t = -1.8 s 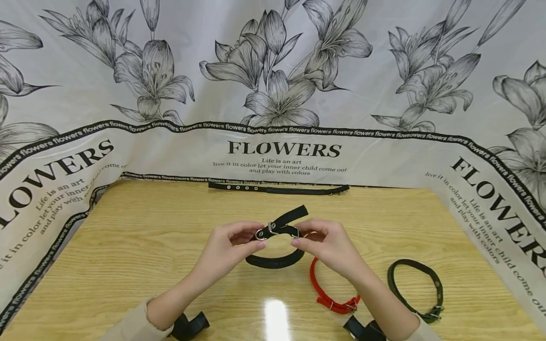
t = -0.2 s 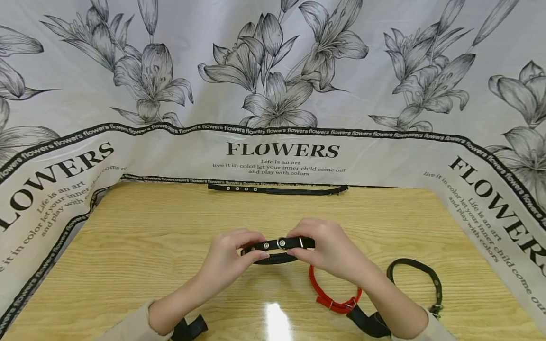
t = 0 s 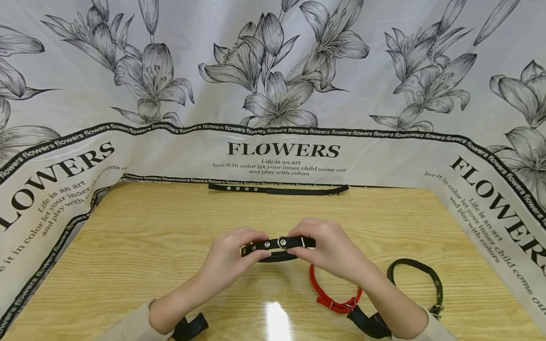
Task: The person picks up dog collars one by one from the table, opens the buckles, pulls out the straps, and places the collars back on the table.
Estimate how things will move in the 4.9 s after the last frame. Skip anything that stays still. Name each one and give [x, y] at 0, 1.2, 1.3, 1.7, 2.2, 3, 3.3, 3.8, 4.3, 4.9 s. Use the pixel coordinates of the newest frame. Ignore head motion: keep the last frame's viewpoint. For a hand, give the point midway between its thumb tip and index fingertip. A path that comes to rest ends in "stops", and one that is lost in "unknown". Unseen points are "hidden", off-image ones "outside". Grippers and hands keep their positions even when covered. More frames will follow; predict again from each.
black dog collar: [276, 257] [278, 258] [278, 255] [280, 256] [282, 230] [278, 196] stops
left hand: [279, 248] [279, 248] [276, 245] [266, 234] [238, 202] [218, 190] stops
right hand: [296, 246] [301, 246] [305, 243] [321, 230] [354, 193] [363, 182] [355, 186] [352, 190] [355, 191] [356, 192]

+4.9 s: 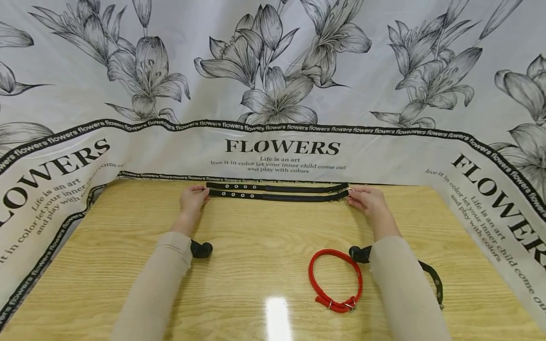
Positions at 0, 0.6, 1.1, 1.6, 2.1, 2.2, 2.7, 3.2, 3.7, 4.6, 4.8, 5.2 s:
red dog collar: [335, 279] [335, 279] [335, 279] [336, 278] [331, 279] [328, 278] [308, 265] [287, 253] [274, 246] [264, 246] [265, 245] [270, 245]
left hand: [216, 188] [222, 193] [284, 252] [328, 287] [328, 299] [323, 297] [306, 278] [290, 261] [279, 246] [273, 243] [273, 241] [279, 240]
right hand: [356, 191] [364, 189] [356, 250] [347, 298] [343, 309] [339, 307] [322, 288] [307, 262] [300, 244] [279, 241] [281, 240] [287, 237]

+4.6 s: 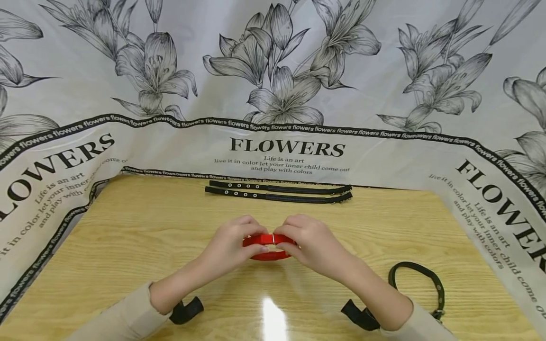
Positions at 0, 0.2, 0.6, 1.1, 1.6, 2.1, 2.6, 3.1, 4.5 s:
left hand: [277, 243] [277, 242] [283, 240] [279, 238] [277, 236] [274, 236] [270, 237] [259, 233] [264, 239]
right hand: [283, 241] [285, 240] [292, 237] [292, 232] [295, 230] [295, 226] [296, 217] [302, 240] [302, 242]

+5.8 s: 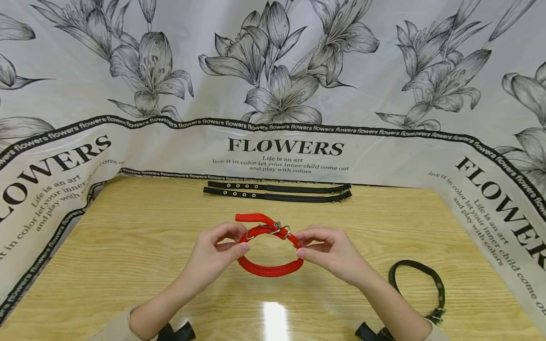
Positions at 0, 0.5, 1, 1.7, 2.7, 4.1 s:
red dog collar: [270, 249] [271, 250] [276, 252] [279, 256] [284, 262] [283, 264]
left hand: [258, 239] [257, 240] [266, 243] [264, 245] [274, 248] [280, 251]

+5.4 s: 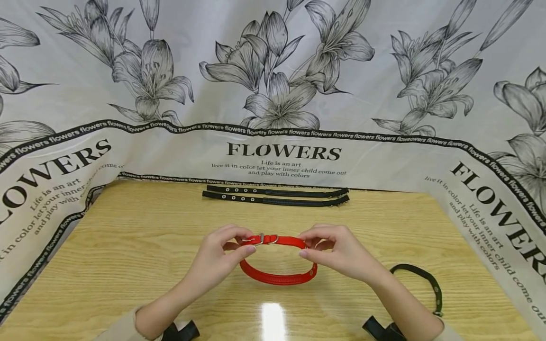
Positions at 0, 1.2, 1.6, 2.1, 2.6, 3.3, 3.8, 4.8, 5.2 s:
red dog collar: [277, 262] [278, 256] [281, 245] [286, 227] [285, 218] [282, 214] stops
left hand: [265, 243] [239, 219] [232, 220] [223, 217] [216, 212] [215, 205] [217, 201] stops
right hand: [307, 248] [335, 210] [348, 207] [360, 204] [365, 206] [359, 205] stops

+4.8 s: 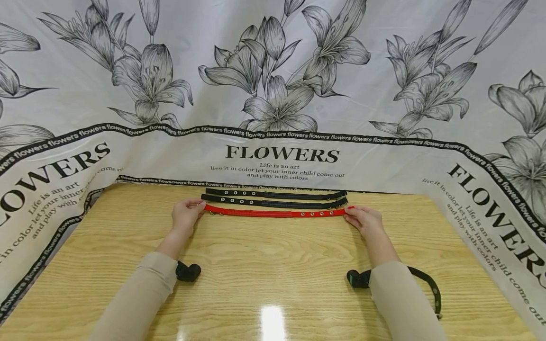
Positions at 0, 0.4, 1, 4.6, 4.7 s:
dark green dog collar: [428, 288] [428, 288] [428, 288] [391, 291] [387, 286]
left hand: [214, 202] [213, 199] [210, 196] [376, 273] [372, 268]
right hand: [353, 206] [354, 207] [367, 205] [410, 273] [405, 269]

